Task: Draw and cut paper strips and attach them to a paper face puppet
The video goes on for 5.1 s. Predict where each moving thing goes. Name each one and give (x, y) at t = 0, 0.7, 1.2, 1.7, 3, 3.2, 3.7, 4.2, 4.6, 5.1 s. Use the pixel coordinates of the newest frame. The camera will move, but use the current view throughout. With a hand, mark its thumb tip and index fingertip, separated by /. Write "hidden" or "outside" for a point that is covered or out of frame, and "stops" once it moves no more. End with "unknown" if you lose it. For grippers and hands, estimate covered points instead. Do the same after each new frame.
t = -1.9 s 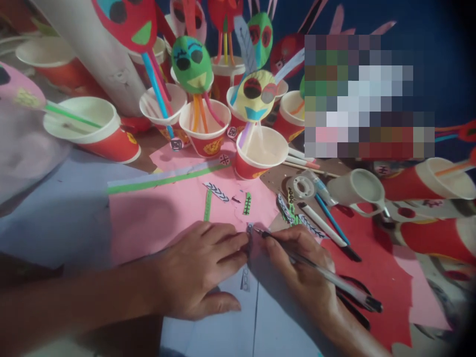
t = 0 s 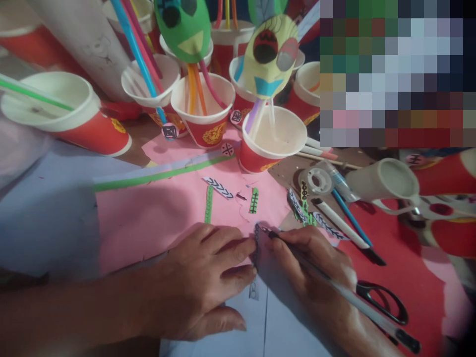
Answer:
black and clear pen: (338, 288) (334, 285) (329, 286) (327, 283) (319, 282) (318, 284) (317, 284) (317, 283) (309, 285) (309, 286)
left hand: (252, 327)/(256, 274) (249, 326)/(256, 276) (249, 319)/(257, 275) (251, 320)/(258, 275) (251, 318)/(257, 280) (247, 292)/(257, 280) (250, 294)/(256, 282) (248, 295)/(254, 281) (248, 296)/(256, 286) (246, 297)/(257, 289)
right hand: (277, 244)/(281, 244) (274, 242)/(277, 243) (277, 249)/(282, 255) (278, 248)/(284, 255) (277, 252)/(281, 259) (279, 256)/(284, 263) (280, 258)/(282, 263) (278, 254)/(279, 258) (282, 261)/(283, 267) (280, 264)/(283, 273)

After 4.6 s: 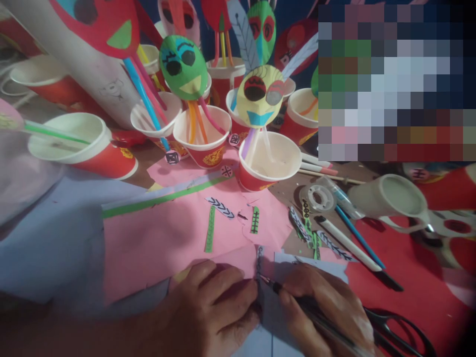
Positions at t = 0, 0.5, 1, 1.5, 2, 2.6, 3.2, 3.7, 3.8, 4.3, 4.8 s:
black and clear pen: (316, 319) (316, 320) (324, 326) (360, 355) outside outside outside outside outside outside outside
narrow blue patterned paper strip: (259, 284) (258, 285) (259, 286) (258, 288) (260, 296) (260, 292) stops
left hand: (252, 328)/(261, 317) (250, 330)/(261, 320) (249, 330)/(261, 319) outside/(260, 329) outside/(263, 338) outside/(261, 338) outside/(262, 336) outside/(264, 336) outside/(264, 336) outside/(264, 337) outside/(264, 336)
right hand: (285, 289)/(287, 296) (284, 292)/(288, 303) (284, 294)/(291, 305) (284, 296)/(293, 309) (286, 309)/(292, 323) (284, 307)/(292, 320) (284, 303)/(294, 317) (287, 307)/(294, 321) (287, 307)/(294, 320) (286, 311)/(295, 324) (285, 304)/(294, 319)

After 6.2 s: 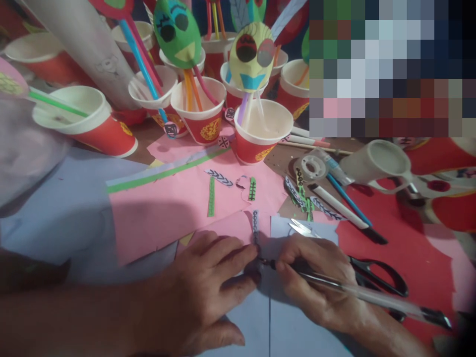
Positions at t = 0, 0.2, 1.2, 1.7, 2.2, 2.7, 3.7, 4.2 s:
black and clear pen: (353, 291) (353, 296) (356, 292) (363, 280) (348, 305) (332, 322) (337, 322) (341, 325)
right hand: (280, 264)/(290, 278) (281, 271)/(294, 285) (280, 262)/(290, 278) (286, 259)/(280, 259) (277, 276)/(289, 289) (274, 279)/(285, 290) (275, 281)/(285, 293) (277, 284)/(288, 295)

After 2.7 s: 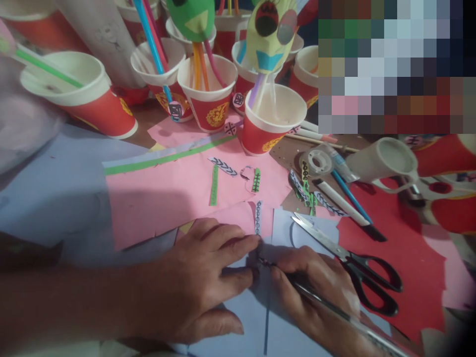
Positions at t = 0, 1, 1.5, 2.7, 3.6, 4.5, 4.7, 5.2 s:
black and clear pen: (335, 311) (341, 311) (345, 315) (330, 268) (288, 284) (333, 275) (322, 283) (295, 283)
narrow blue patterned paper strip: (258, 243) (257, 244) (258, 244) (256, 236) (260, 245) (292, 230) (291, 231) (267, 237)
left hand: (250, 328)/(255, 278) (249, 328)/(256, 278) (250, 326)/(256, 279) (236, 288)/(251, 277) (226, 237)/(230, 251) (233, 206)/(235, 190) (299, 237)/(289, 230) (264, 207)/(275, 207)
right hand: (276, 269)/(287, 280) (276, 270)/(286, 282) (278, 274)/(289, 285) (302, 247)/(303, 233) (255, 331)/(277, 285) (315, 259)/(325, 268) (318, 275)/(326, 293) (292, 282)/(292, 301)

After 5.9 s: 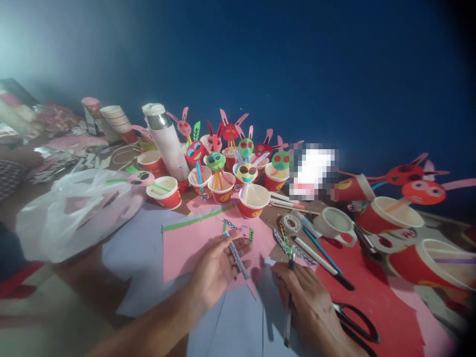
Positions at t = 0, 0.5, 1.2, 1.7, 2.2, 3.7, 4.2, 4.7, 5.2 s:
black and clear pen: (289, 297) (204, 340) stops
narrow blue patterned paper strip: (236, 256) (210, 260) (212, 271) (201, 253) (204, 254) (231, 285) (229, 286) (227, 305) hidden
blue paper leaf with chevron pattern: (230, 224) (230, 224) (230, 224) (226, 221) hidden (246, 270) (246, 274) (253, 280) (253, 286)
blue paper leaf with branch pattern: hidden hidden hidden hidden hidden (257, 272) (256, 272) (256, 283) (261, 293)
left hand: (232, 237)/(236, 232) (211, 239)/(218, 235) (223, 247)/(228, 259) (214, 238)/(209, 248) (216, 239)/(211, 250) (249, 266)/(253, 266) (253, 268)/(256, 273) (256, 272)/(253, 283) (257, 273)/(262, 275)
right hand: (286, 282)/(272, 274) (281, 288)/(256, 274) (312, 280)/(304, 280) (234, 225)/(237, 223) (234, 232)/(235, 236) (277, 286)/(266, 282) (277, 285)/(267, 284) (266, 301)/(260, 301) (254, 297)/(258, 304)

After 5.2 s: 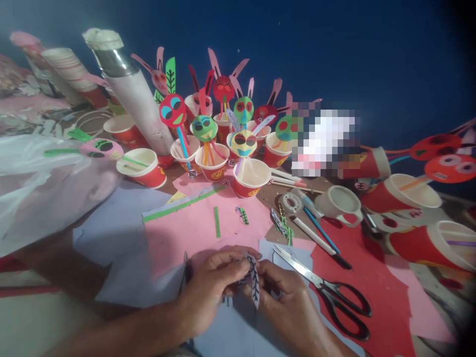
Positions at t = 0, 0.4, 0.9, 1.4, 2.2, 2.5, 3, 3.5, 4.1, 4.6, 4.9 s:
blue paper leaf with chevron pattern: (246, 279) (259, 276) (259, 279) (252, 279) (254, 274) (290, 254) hidden hidden hidden (292, 248) (292, 248)
blue paper leaf with branch pattern: (254, 282) (242, 273) (240, 274) (241, 275) (245, 278) (243, 275) (242, 274) (238, 273) (238, 273) (245, 270) (241, 264)
blue paper cutout with black markings: (277, 221) (277, 221) (277, 221) (277, 221) (277, 221) (277, 221) (277, 221) (266, 228) (253, 238) (240, 250) (240, 249)
left hand: (251, 262)/(256, 262) (245, 255)/(237, 271) (249, 259)/(237, 271) (249, 263)/(239, 274) (243, 262)/(236, 276) (243, 259)/(238, 273) (243, 255)/(240, 269) (240, 256)/(235, 263) (241, 258)/(234, 260) (242, 252)/(234, 258) (239, 247)/(233, 253)
right hand: (247, 285)/(250, 292) (258, 273)/(269, 293) (256, 276)/(266, 287) (250, 278)/(260, 287) (254, 270)/(262, 278) (298, 255)/(292, 256) (285, 228)/(287, 229) (290, 227)/(288, 230) (274, 245)/(272, 251) (266, 265)/(259, 263) (259, 274)/(250, 260)

